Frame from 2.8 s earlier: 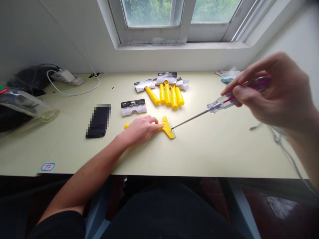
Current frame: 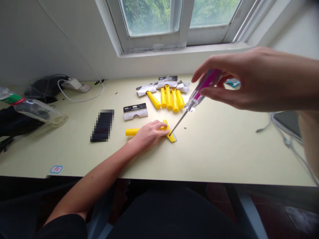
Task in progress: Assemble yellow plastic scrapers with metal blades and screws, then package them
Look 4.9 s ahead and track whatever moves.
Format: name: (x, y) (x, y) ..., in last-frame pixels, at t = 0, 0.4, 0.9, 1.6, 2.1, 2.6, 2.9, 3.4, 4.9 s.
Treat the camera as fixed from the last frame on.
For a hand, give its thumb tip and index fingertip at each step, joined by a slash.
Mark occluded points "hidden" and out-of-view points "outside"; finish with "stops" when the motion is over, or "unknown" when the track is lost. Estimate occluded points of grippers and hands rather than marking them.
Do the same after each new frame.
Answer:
screwdriver with clear and purple handle: (194, 101) (197, 104) (190, 105) (193, 107) (190, 104) (190, 102) (192, 103) (152, 98) (190, 102)
right hand: (202, 94)/(199, 84) (195, 90)/(231, 89) (186, 81)/(193, 86) (198, 92)/(205, 92) (194, 96)/(191, 86) (216, 32)/(208, 56) (189, 77)/(193, 78) (163, 117)/(165, 100) (187, 90)/(190, 76)

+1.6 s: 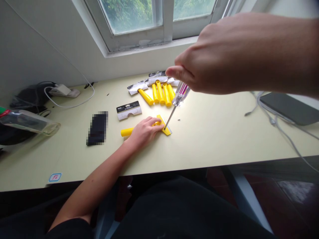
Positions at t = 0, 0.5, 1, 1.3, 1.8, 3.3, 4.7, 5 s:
screwdriver with clear and purple handle: (179, 97) (176, 94) (177, 93) (179, 93) (140, 94) (176, 93) (123, 119) (127, 117)
right hand: (182, 82)/(188, 81) (178, 86)/(175, 77) (189, 21)/(187, 45) (170, 68)/(177, 69) (153, 111)/(155, 95) (172, 81)/(174, 68) (143, 117)/(145, 118) (153, 115)/(150, 114)

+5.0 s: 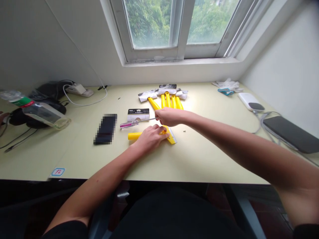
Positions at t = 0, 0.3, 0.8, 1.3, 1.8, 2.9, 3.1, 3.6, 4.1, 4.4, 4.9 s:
screwdriver with clear and purple handle: (137, 121) (179, 77) (170, 114) (165, 115) (162, 118) (188, 120) (185, 119) (163, 144) (159, 135) stops
yellow plastic scraper body: (150, 136) (146, 131) (146, 130) (147, 133) (146, 134) (139, 128) (138, 128) (134, 128) stops
left hand: (163, 136)/(169, 136) (160, 131)/(167, 131) (159, 130)/(165, 129) (160, 130)/(167, 129) (160, 131)/(167, 131) (151, 125)/(155, 125) (151, 125)/(155, 125) (147, 122)/(150, 122) stops
right hand: (161, 122)/(159, 121) (182, 113)/(184, 112) (177, 123)/(176, 129) (168, 132)/(174, 135) (174, 126)/(179, 134) (194, 123)/(191, 115) (189, 126)/(186, 121) (171, 143)/(163, 136) (170, 144)/(160, 124) (170, 146)/(158, 125) (174, 149)/(159, 129)

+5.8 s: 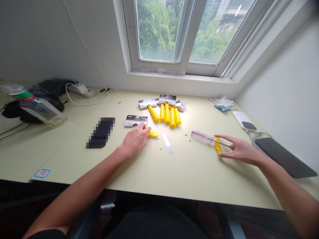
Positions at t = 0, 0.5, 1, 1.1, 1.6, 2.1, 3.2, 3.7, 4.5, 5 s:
screwdriver with clear and purple handle: (209, 139) (220, 120) (200, 134) (196, 137) (180, 152) (180, 150) (176, 150) (199, 139) (194, 136) (201, 134)
yellow plastic scraper body: (140, 139) (138, 142) (142, 137) (142, 136) (142, 131) (135, 127) (133, 128) stops
metal scraper blade: (167, 144) (167, 144) (167, 144) (167, 144) (168, 138) (169, 137) (167, 137) stops
black and white cardboard sleeve: (136, 121) (136, 121) (136, 121) (136, 121) (136, 121) (136, 121) (136, 121) (136, 121) (136, 121) (127, 107)
left hand: (149, 133)/(150, 132) (148, 130)/(149, 127) (156, 169)/(163, 154) (153, 167)/(160, 150) (155, 149)/(157, 140) (144, 139)/(146, 134) (155, 153)/(158, 137) (153, 153)/(159, 140) (141, 123)/(146, 115) (123, 113)/(127, 105)
right hand: (220, 153)/(214, 136) (223, 131)/(221, 125) unknown

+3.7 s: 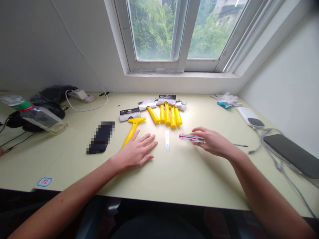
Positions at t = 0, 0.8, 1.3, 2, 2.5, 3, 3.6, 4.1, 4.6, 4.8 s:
screwdriver with clear and purple handle: (202, 140) (197, 137) (205, 134) (211, 134) (207, 136) (226, 148) (208, 150) (203, 141) (199, 138) (198, 137)
yellow plastic scraper body: (132, 131) (132, 134) (133, 133) (133, 133) (133, 133) (130, 129) (129, 125) stops
black and white cardboard sleeve: (130, 114) (130, 114) (126, 110) (127, 106) (121, 109) stops
left hand: (154, 157)/(159, 143) (140, 126)/(145, 118) (122, 116)/(126, 108) (124, 109)/(128, 101) (137, 117)/(140, 110) (134, 137)/(135, 128) (153, 154)/(155, 137) (150, 139)/(157, 133) (154, 136)/(155, 138) (153, 133)/(152, 138)
right hand: (194, 141)/(189, 136) (192, 138)/(194, 142) (197, 135)/(198, 137) (201, 133)/(200, 133) (200, 135)/(199, 136) (220, 147)/(214, 143) (206, 150)/(194, 140) (199, 142)/(192, 139) (195, 139)/(194, 142) (194, 137)/(195, 140)

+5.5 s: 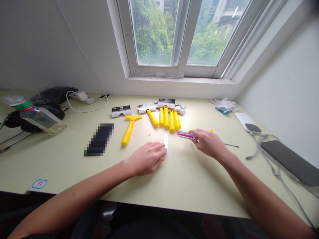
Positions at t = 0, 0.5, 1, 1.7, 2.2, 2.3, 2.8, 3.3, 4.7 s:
screwdriver with clear and purple handle: (196, 138) (194, 131) (178, 122) (191, 155) (210, 158) stops
yellow scraper with metal blade: (151, 116) (151, 116) (152, 111) (150, 111) (145, 114) (148, 117) (158, 128) (157, 127) (177, 111)
black and white cardboard sleeve: (147, 108) (147, 108) (147, 108) (146, 103) (142, 100) (144, 105) (162, 114) (162, 112) (121, 109)
left hand: (162, 157)/(166, 152) (164, 153)/(167, 144) (157, 121)/(159, 117) (157, 109)/(154, 107) (148, 123)/(149, 116) (150, 132)/(150, 123) (153, 143)/(152, 133) (153, 141)/(147, 126) (118, 112)/(118, 111)
right hand: (195, 139)/(189, 135) (190, 131)/(185, 122) (174, 124)/(171, 118) (183, 154)/(184, 148) (198, 154)/(198, 147) (195, 143)/(192, 137) (180, 108)/(178, 119) (179, 114)/(177, 116) (201, 93)/(201, 95)

